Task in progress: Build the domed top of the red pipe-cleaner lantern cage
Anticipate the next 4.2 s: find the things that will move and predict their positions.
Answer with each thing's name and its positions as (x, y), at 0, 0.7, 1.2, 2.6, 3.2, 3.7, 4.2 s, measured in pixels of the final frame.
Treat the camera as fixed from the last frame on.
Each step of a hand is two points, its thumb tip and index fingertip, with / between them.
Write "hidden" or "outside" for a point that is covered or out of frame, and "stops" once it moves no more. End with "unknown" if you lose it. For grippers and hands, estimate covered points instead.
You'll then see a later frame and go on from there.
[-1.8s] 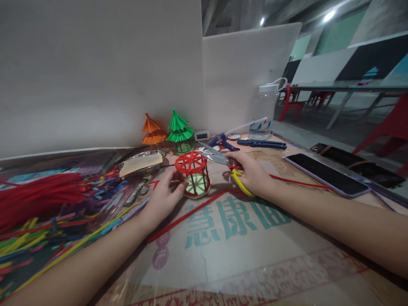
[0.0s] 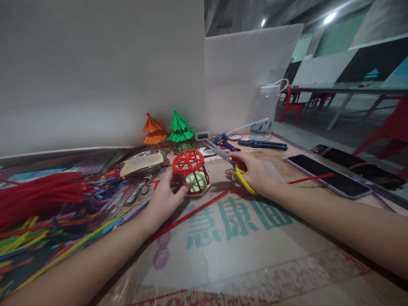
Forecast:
scissors with red and yellow handles: (233, 164) (230, 168) (228, 169) (233, 167) (233, 159) (231, 173) (231, 173)
curved red pipe cleaner: (301, 180) (301, 182) (306, 190) (295, 177) (298, 174) (267, 178) (267, 178)
left hand: (189, 182)/(186, 173) (190, 181)/(188, 174) (189, 182)/(188, 179) (190, 183)/(187, 175) (189, 181)/(179, 166) (169, 170)/(170, 150) (195, 175)/(199, 168)
right hand: (226, 170)/(226, 160) (223, 177)/(220, 162) (223, 178)/(219, 160) (225, 173)/(224, 159) (232, 166)/(228, 153) (238, 151)/(240, 144) (223, 150)/(225, 147)

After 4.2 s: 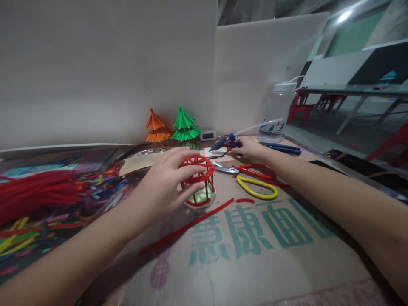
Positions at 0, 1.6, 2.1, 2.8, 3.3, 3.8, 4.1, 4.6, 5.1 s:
blue hot glue gun: (228, 141) (248, 163) (248, 162) (249, 161) (249, 161) (236, 145) (232, 140) stops
left hand: (202, 181)/(206, 172) (200, 172)/(202, 175) stops
right hand: (230, 152)/(232, 149) (245, 178)/(244, 174) (242, 176)/(239, 174) stops

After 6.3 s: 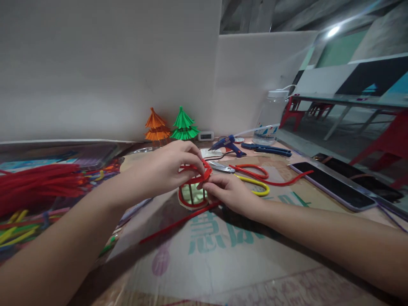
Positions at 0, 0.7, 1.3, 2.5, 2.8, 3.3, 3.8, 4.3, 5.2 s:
red pipe-cleaner lantern cage: (194, 184) (195, 182) (194, 182) (186, 176) stops
scissors with red and yellow handles: (237, 171) (237, 171) (237, 171) (237, 171) (237, 171) (237, 171) (242, 168) (251, 163) (251, 163)
long straight red pipe cleaner: (186, 220) (186, 220) (186, 220) (186, 220) (186, 220) (186, 220) (186, 220) (186, 220) (162, 234)
curved red pipe cleaner: (282, 184) (282, 184) (282, 184) (282, 184) (282, 184) (285, 179) (289, 172) (292, 165) (292, 165)
short red pipe-cleaner offcut: hidden hidden hidden (240, 199) (239, 188) hidden hidden hidden hidden
left hand: (197, 171)/(203, 175) (189, 147)/(178, 157) (196, 198)/(190, 165) (189, 189)/(183, 170) (189, 189)/(185, 170) (188, 189)/(184, 170) (188, 189)/(184, 171) (188, 188)/(185, 170) (185, 186)/(182, 169)
right hand: (201, 186)/(209, 197) (207, 183)/(210, 193) (216, 180)/(220, 185) (239, 202)/(239, 199) (240, 176)/(241, 180) (250, 173)/(249, 168) unknown

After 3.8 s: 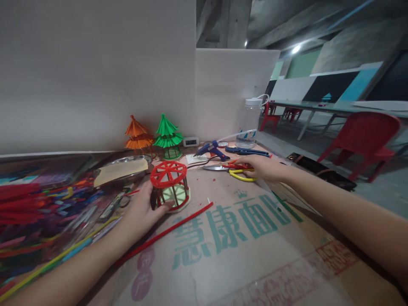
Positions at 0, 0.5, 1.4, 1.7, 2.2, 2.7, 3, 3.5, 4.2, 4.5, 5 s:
red pipe-cleaner lantern cage: (171, 186) (170, 186) (168, 185) (164, 183) (167, 183) (169, 186) (170, 186) (171, 186) (175, 187) (179, 189) (179, 192)
scissors with red and yellow handles: (224, 173) (229, 168) (229, 168) (229, 168) (229, 168) (229, 168) (229, 168) (228, 168) (215, 183) stops
long straight red pipe cleaner: (170, 229) (170, 229) (144, 252) (149, 238) stops
curved red pipe cleaner: (264, 175) (265, 168) (265, 168) (265, 168) (265, 168) (265, 168) (265, 168) (265, 168) (257, 162) (252, 181) (252, 181)
left hand: (172, 199)/(168, 180) (172, 198)/(168, 179) (168, 197)/(165, 178) (167, 194)/(159, 176) (171, 196)/(163, 179) (170, 197)/(164, 181) (170, 198)/(166, 180) (171, 200)/(170, 180) (171, 201)/(173, 180) (162, 201)/(166, 178) (168, 172)/(180, 159)

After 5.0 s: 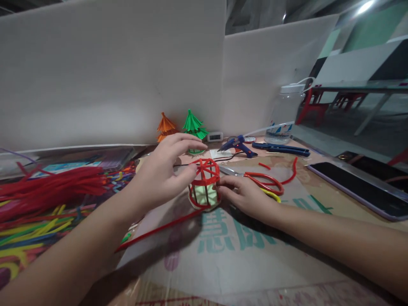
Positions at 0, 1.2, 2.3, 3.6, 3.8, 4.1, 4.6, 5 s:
left hand: (196, 164)/(207, 153) (205, 178)/(214, 176) (205, 192)/(206, 196) (206, 198)/(205, 202) (207, 193)/(212, 195) (210, 194)/(209, 180) (207, 187)/(210, 184) (209, 186)/(208, 187)
right hand: (218, 188)/(213, 193) (223, 187)/(217, 189) (221, 195)/(214, 195) (221, 197)/(218, 200) (221, 196)/(215, 198) (222, 192)/(216, 194) stops

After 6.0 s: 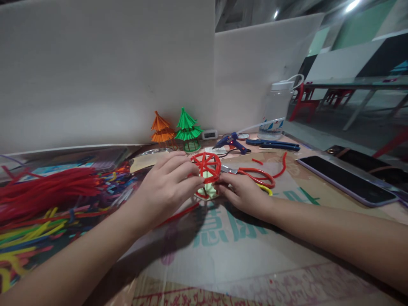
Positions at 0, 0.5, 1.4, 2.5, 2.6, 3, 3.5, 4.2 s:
red pipe-cleaner lantern cage: (206, 175) (206, 176) (201, 178) (201, 176) (201, 176) (187, 169) (187, 174) (187, 176)
left hand: (199, 182)/(202, 183) (201, 180)/(202, 176) (185, 163)/(179, 170) (205, 197)/(201, 149) (204, 193)/(203, 151) (188, 177)/(186, 143) (187, 176)/(186, 146) (186, 181)/(185, 147)
right hand: (218, 187)/(213, 188) (218, 187)/(214, 189) (218, 182)/(213, 185) (218, 183)/(212, 184) (217, 184)/(211, 184) (234, 163)/(231, 158) (223, 191)/(215, 181) (220, 177)/(232, 188)

